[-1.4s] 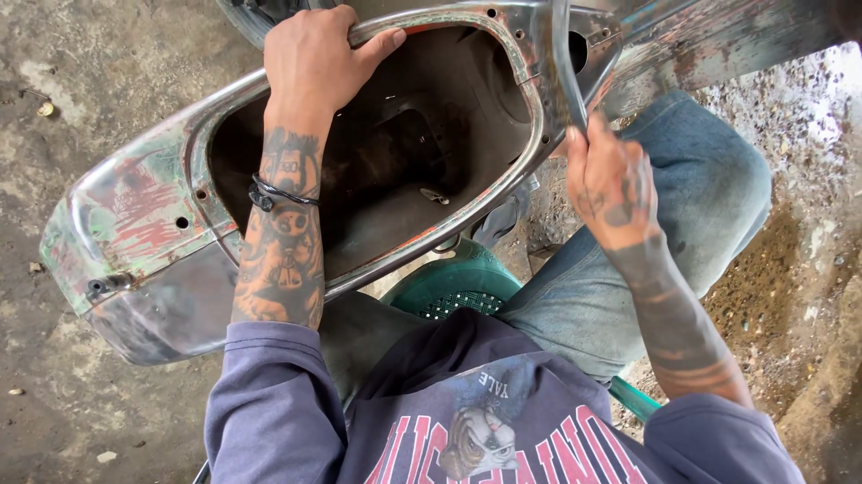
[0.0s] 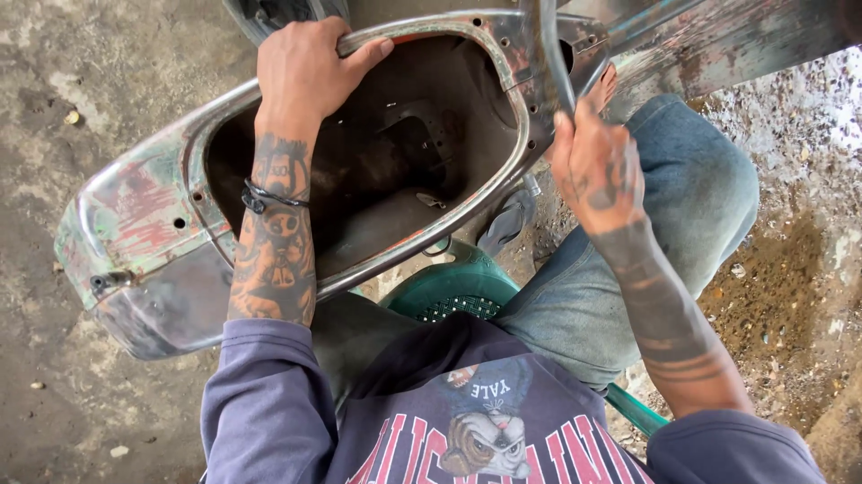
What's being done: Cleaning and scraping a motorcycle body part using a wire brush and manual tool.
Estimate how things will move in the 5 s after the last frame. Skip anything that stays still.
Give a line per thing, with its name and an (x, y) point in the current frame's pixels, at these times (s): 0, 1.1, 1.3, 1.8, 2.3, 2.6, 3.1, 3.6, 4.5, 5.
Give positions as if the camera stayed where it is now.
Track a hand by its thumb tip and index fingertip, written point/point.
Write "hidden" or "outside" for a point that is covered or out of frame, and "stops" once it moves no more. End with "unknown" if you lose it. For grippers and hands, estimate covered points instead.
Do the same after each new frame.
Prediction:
wire brush with red handle: (560, 81) (565, 87) (555, 101) (554, 79) (552, 97) (579, 50) (734, 17) (741, 60) (664, 67) (567, 111)
left hand: (389, 45)/(343, 50) (387, 43)/(343, 47) (384, 47)/(339, 49) (388, 48)/(342, 52) (386, 49)/(341, 53) (387, 46)/(341, 48) (557, 196)/(568, 126) (526, 165)/(534, 116) (392, 45)/(383, 18) (353, 15)/(320, 51)
right hand: (561, 113)/(578, 98) (565, 126)/(576, 120) (558, 143)/(567, 127) (551, 111)/(568, 116) (548, 136)/(556, 136) (575, 80)/(593, 93) (750, 25)/(707, 58) (755, 73)/(713, 103) (647, 100)/(642, 107) (597, 146)/(591, 141)

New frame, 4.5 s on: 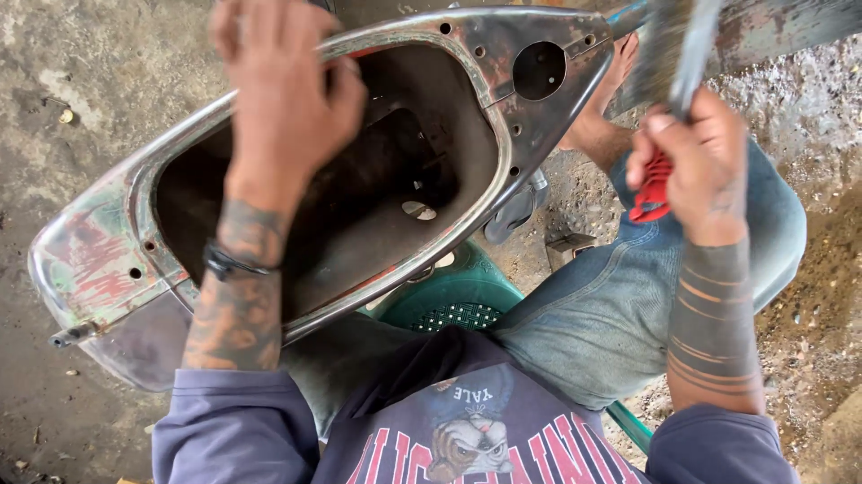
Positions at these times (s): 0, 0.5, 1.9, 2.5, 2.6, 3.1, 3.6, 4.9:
wire brush with red handle: (680, 74) (555, 134) outside (624, 27) (631, 28) (637, 61) (636, 69) (685, 137)
left hand: (345, 70)/(332, 39) (302, 32)/(278, 69) (490, 188)/(491, 127) (488, 177)/(485, 163) (487, 175)/(488, 163) (485, 172)/(492, 149) (479, 180)/(487, 156) (445, 162)/(445, 227)
right hand: (657, 115)/(651, 121) (587, 180)/(584, 169) (597, 49)/(589, 40) (568, 89)/(572, 80) (578, 85)/(584, 71) (630, 74)/(641, 66) (627, 89)/(635, 83) (721, 155)/(718, 116)

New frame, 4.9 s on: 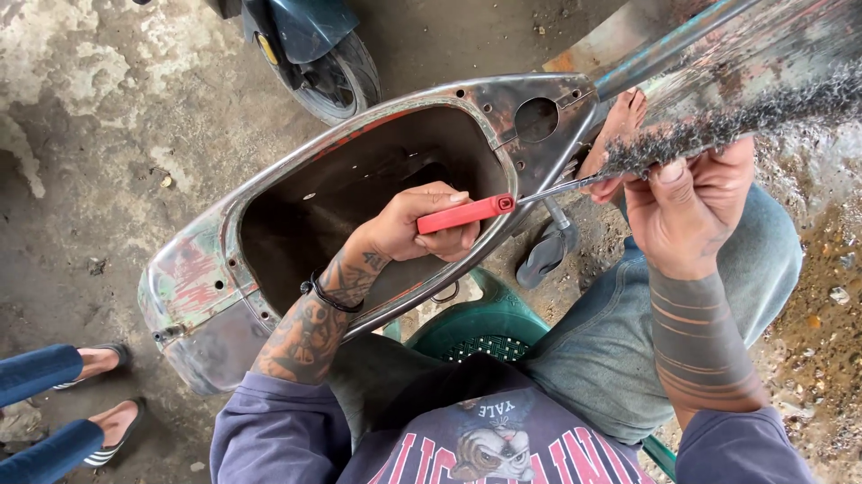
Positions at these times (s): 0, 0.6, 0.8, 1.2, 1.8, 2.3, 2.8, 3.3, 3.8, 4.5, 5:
wire brush with red handle: (644, 156) (637, 176) (633, 181) (616, 164) (614, 148) (663, 119) (693, 104) (655, 109) (663, 112) (668, 104) (655, 99)
left hand: (459, 192)/(461, 244) (466, 200)/(470, 248) (462, 205)/(459, 246) (460, 187)/(456, 236) (460, 182)/(463, 238) (449, 165)/(500, 186) (443, 161)/(477, 154) (486, 205)/(493, 158) (492, 215)/(503, 216) (496, 212)/(505, 211) (493, 210)/(501, 205)
right hand: (669, 166)/(668, 138) (630, 194)/(632, 171) (611, 204)/(607, 186) (596, 181)/(605, 147) (600, 163)/(614, 133) (680, 130)/(701, 100) (695, 117)/(713, 92) (632, 123)/(647, 114) (666, 130)/(676, 115) (789, 107)/outside (687, 92)/(706, 79)

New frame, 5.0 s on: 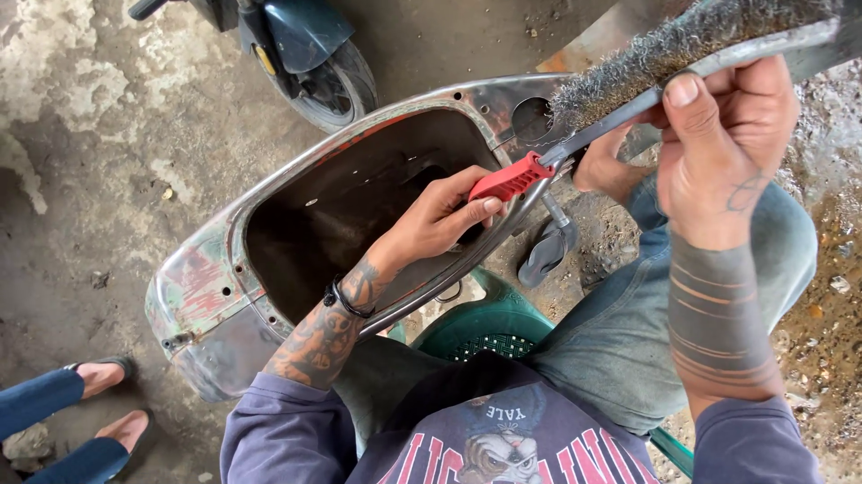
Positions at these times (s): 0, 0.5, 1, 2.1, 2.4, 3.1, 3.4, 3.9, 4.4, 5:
wire brush with red handle: (651, 89) (593, 5) (631, 32) (611, 87) (599, 97) (594, 90) (588, 87) (590, 82) (604, 92) (646, 80)
left hand: (495, 203)/(502, 199) (366, 112)/(354, 95) (349, 111)/(343, 119) (507, 209)/(514, 191) (506, 210)/(514, 192) (507, 212)/(511, 195) (507, 211)/(510, 195) (508, 213)/(510, 192) (326, 85)/(319, 69) (320, 92)/(312, 78)
right hand: (681, 80)/(700, 67) outside (679, 28)/(677, 1) (721, 103)/(725, 62) (703, 113)/(849, 17) (623, 95)/(745, 36) (603, 110)/(716, 42) (589, 107)/(720, 15) (612, 131)/(713, 85) (637, 123)/(736, 75)

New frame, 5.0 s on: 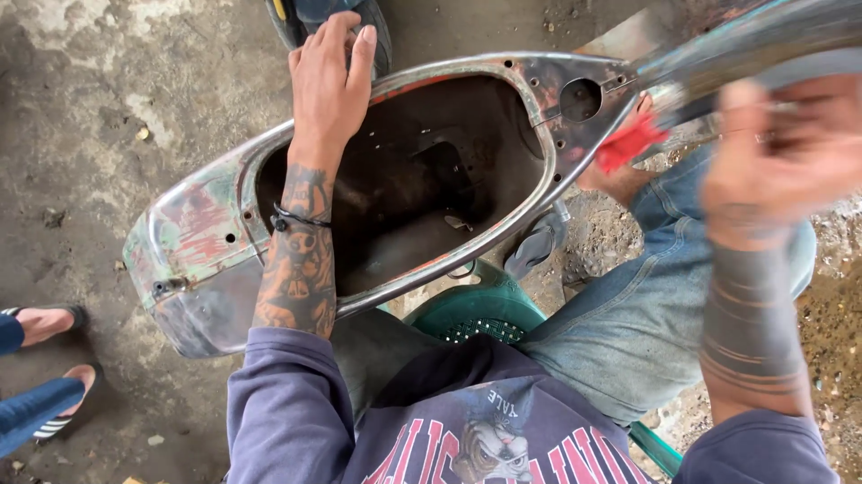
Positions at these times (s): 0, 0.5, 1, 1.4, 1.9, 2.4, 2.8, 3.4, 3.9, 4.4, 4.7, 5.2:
wire brush with red handle: (734, 65) (766, 43) (705, 47) (698, 63) (692, 76) (740, 118) (763, 121) (657, 94) (709, 119) (622, 191) (626, 168) (555, 144)
left hand: (366, 38)/(356, 22) (366, 38)/(358, 25) (360, 37)/(355, 24) (541, 182)/(547, 105) (558, 204)/(546, 181) (563, 219)/(546, 199) (567, 227)/(553, 199) (577, 260)/(559, 236) (604, 259)/(590, 208) (356, 54)/(338, 44) (354, 71)/(337, 59) (420, 79)/(458, 50)
right hand: (716, 108)/(831, 68) (716, 69)/(811, 37) (696, 80)/(806, 49) (759, 49)/(770, 33) (721, 85)/(810, 30) (752, 101)/outside (744, 186)/outside (674, 225)/(715, 162) (663, 224)/(642, 200) (659, 207)/(664, 205) (684, 186)/(693, 191) (597, 189)/(585, 206)

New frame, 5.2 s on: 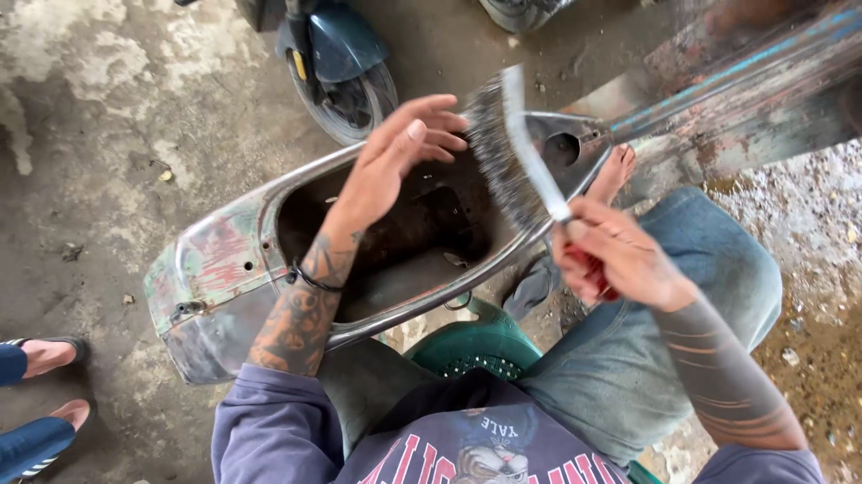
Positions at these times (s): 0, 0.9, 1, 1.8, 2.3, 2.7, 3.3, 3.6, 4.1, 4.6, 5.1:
wire brush with red handle: (535, 181) (503, 205) (503, 206) (505, 207) (511, 199) (511, 212) (517, 207) (513, 205) (505, 224) (507, 242) (506, 250)
left hand: (416, 125)/(449, 101) (450, 180)/(455, 163) (456, 181)/(455, 174) (448, 167)/(445, 175) (442, 160)/(442, 168) (451, 170)/(443, 178) (451, 187)/(450, 181) (481, 200)/(483, 165) (501, 229)/(499, 212) (492, 249)/(492, 243) (506, 262)/(489, 255)
right hand: (573, 221)/(563, 237) (544, 222)/(548, 215) (544, 226)/(545, 219) (561, 236)/(547, 231) (567, 236)/(554, 215) (573, 235)/(560, 213) (575, 235)/(568, 210) (570, 237)/(563, 209) (551, 251)/(548, 220) (559, 268)/(549, 237) (563, 272)/(554, 240)

